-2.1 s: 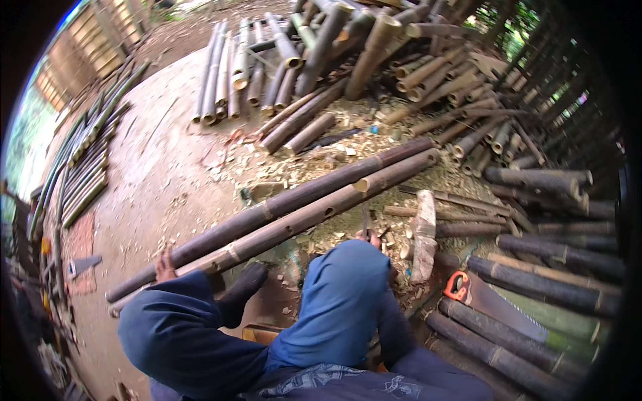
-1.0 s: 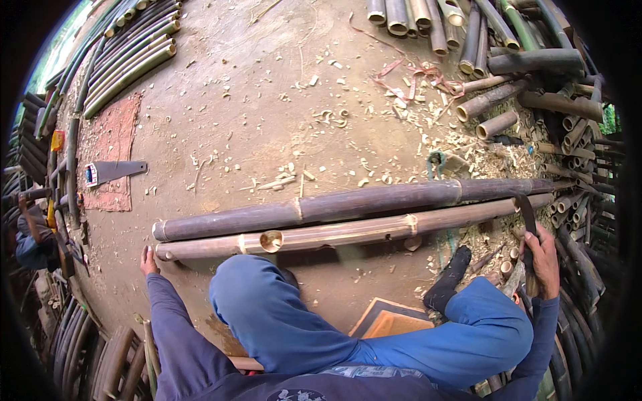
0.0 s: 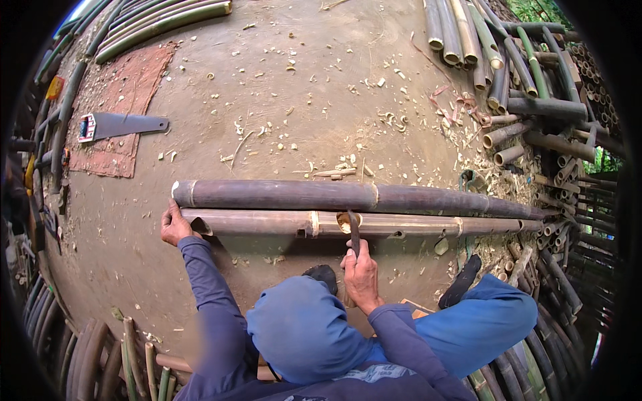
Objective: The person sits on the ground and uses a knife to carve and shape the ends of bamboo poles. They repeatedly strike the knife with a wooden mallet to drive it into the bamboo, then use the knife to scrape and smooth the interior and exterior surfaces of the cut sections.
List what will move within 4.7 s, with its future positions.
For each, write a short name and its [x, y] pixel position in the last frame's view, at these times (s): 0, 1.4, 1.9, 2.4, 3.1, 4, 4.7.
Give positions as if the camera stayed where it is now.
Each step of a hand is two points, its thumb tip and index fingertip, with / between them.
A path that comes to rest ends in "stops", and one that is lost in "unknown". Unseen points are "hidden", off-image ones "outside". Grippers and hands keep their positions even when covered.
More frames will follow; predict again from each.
light bamboo pole with carved holes: [386, 225] [387, 226] [389, 224] [393, 226] [456, 232] [486, 224] [480, 222]
carving knife with wooden handle: [355, 243] [342, 240] [357, 236] [367, 236] [455, 158] [501, 261] [509, 234]
left hand: [171, 198]/[175, 206] [270, 238]/[285, 180] [267, 239]/[283, 181] [269, 239]/[284, 180] [305, 214]/[331, 148] [465, 235]/[484, 195] [460, 234]/[482, 195]
right hand: [349, 252]/[350, 245] [340, 248]/[342, 242] [354, 245]/[355, 242] [365, 242]/[366, 238] [464, 122]/[458, 128] [510, 251]/[503, 253] [512, 236]/[509, 237]

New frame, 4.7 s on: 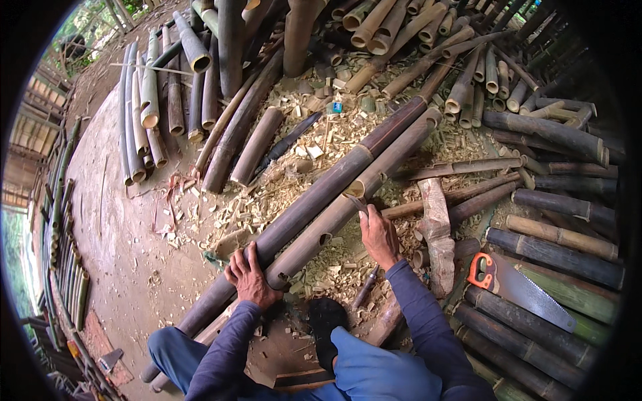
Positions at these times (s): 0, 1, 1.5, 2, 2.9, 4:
light bamboo pole with carved holes: [306, 246] [305, 247] [306, 244] [306, 233] [288, 231] [354, 216]
carving knife with wooden handle: [363, 210] [372, 188] [369, 182] [400, 289] [433, 324] [433, 324]
left hand: [280, 291]/[250, 245] [279, 294]/[249, 245] [278, 291]/[249, 244] [277, 288]/[245, 239] [175, 333]/[165, 310] [235, 345]/[213, 299]
right hand: [362, 213]/[367, 212] [373, 192]/[378, 192] [371, 185]/[376, 187] [403, 273]/[408, 265] [420, 284]/[431, 280] [287, 299]/[275, 283]

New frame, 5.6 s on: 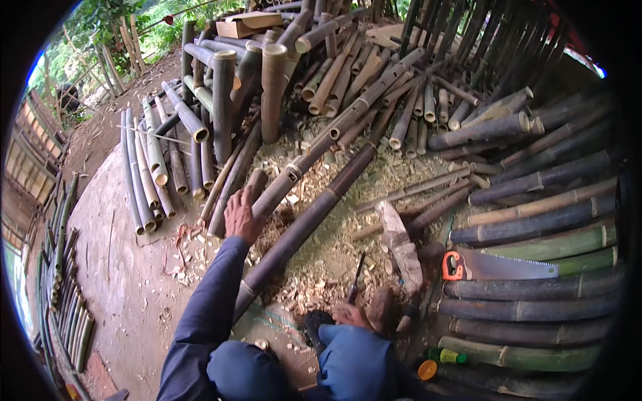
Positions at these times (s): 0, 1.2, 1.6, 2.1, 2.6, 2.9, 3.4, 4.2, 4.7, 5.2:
light bamboo pole with carved holes: [336, 130] [314, 154] stops
dark purple bamboo pole: [301, 229] [309, 266] [281, 283] [286, 289] [305, 281] [308, 280] [316, 282] [324, 243] stops
pale rough wooden block: [400, 246] [400, 246] [400, 246] [406, 242] [333, 265] [330, 263] [317, 259] [322, 259] [324, 260] [338, 266]
thin dark chisel: [355, 283] [426, 308] [428, 301] hidden hidden hidden hidden [409, 335] stops
left hand: [261, 216]/[247, 186] [244, 349]/[236, 332] [146, 316]/[139, 297] [268, 348]/[249, 333] [279, 347]/[260, 329] [281, 343]/[268, 330] [272, 369]/[278, 353] [300, 262]/[311, 237] [297, 262]/[313, 239] [329, 246]/[330, 228]
right hand: [333, 315]/[333, 311] [414, 324]/[425, 318] [421, 320]/[434, 317] [406, 273]/[425, 255] [342, 295]/[356, 271] [341, 289]/[352, 264] [346, 296]/[355, 269] outside [342, 302]/[357, 298] [272, 359]/[280, 358]

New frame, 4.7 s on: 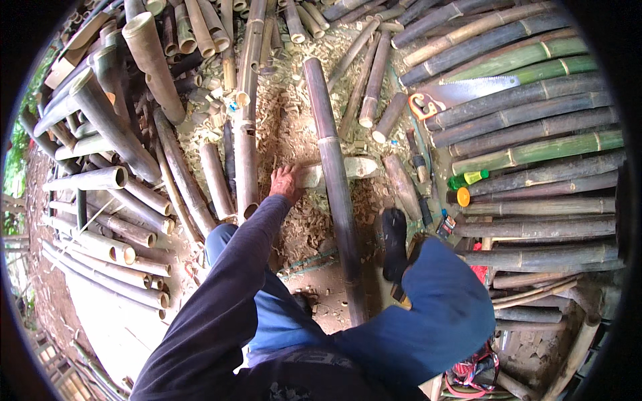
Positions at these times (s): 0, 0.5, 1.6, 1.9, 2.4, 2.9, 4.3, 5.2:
long dark machete: [229, 150] [229, 150] [229, 150] [234, 146] [261, 122] [306, 158] [311, 160] [306, 163]
pale rough wooden block: [326, 172] [344, 167] [325, 171] stops
wooden log mallet: [402, 185] [402, 185] [399, 178] [404, 181] [399, 179] [410, 172] [348, 138] [341, 134]
left hand: [302, 194]/[298, 163] [320, 158]/[304, 143] [223, 174]/[214, 171] [235, 164]/[223, 169] [253, 147]/[253, 145] [297, 163]/[279, 162] [303, 170]/[280, 164] [303, 171]/[277, 166]
right hand: [388, 192]/[395, 180] [365, 283]/[367, 276] [396, 201]/[412, 180] [402, 201]/[417, 182] [398, 200]/[413, 180] [412, 196]/[406, 185] [370, 168]/[371, 137] [350, 162]/[356, 130]

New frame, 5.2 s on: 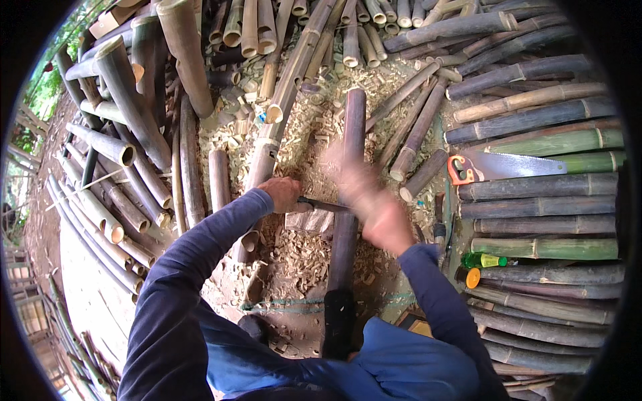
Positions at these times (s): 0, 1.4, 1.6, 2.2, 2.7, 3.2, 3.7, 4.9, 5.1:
long dark machete: [316, 204] [307, 249] [307, 245] [304, 242] [309, 238] [307, 239] [304, 237] [313, 208] [313, 210]
wooden log mallet: [359, 188] [428, 223] [418, 222] [354, 255] [359, 251] [354, 313] [337, 268] [401, 191] [369, 198]
left hand: [311, 210]/[286, 196] [291, 255]/[286, 241] [291, 249]/[286, 239] [283, 238]/[282, 238] [287, 237]/[287, 235] [286, 238]/[285, 236] [283, 237]/[281, 235] [306, 215]/[288, 205] [306, 218]/[287, 206]
right hand: [362, 218]/[379, 184] [416, 250]/[414, 245] [407, 252]/[409, 245] [392, 248]/[375, 231] [389, 237]/[383, 225] [377, 264]/[364, 259] [374, 251]/[366, 243] [399, 235]/[411, 203] [381, 236]/[393, 214]

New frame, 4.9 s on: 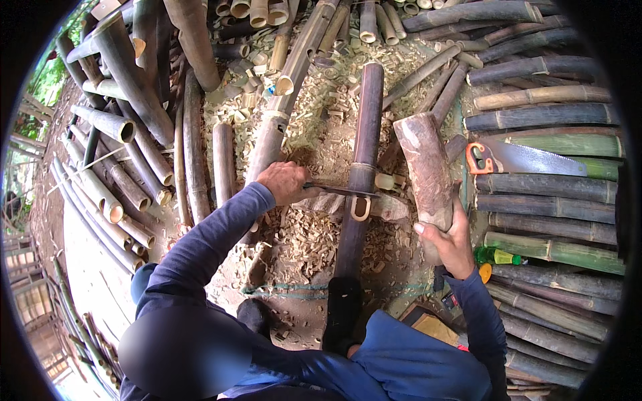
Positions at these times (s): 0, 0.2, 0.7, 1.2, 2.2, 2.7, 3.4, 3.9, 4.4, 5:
long dark machete: [326, 187] [326, 189] [324, 188] [315, 189] [309, 215] [313, 212] [325, 219] [323, 217] [314, 210] [317, 185]
wooden log mallet: [426, 175] [389, 181] [360, 182] [351, 181] [352, 239] [354, 230] [362, 258] [353, 270] [366, 223] [398, 177]
left hand: [318, 195]/[299, 182] [318, 197]/[298, 184] [321, 198]/[295, 180] [316, 201]/[301, 188] [283, 211]/[283, 208] [288, 210]/[287, 204] [301, 215]/[296, 215] [298, 215]/[296, 211] [309, 213]/[309, 206] [304, 194]/[284, 182]
right hand: [421, 224]/[436, 190] [399, 224]/[414, 200] [385, 224]/[393, 194] [370, 222]/[379, 187] [387, 230]/[378, 213] [394, 229]/[384, 205] [396, 248]/[393, 222] [391, 241]/[384, 222] [400, 228]/[396, 197] [393, 223]/[421, 185]

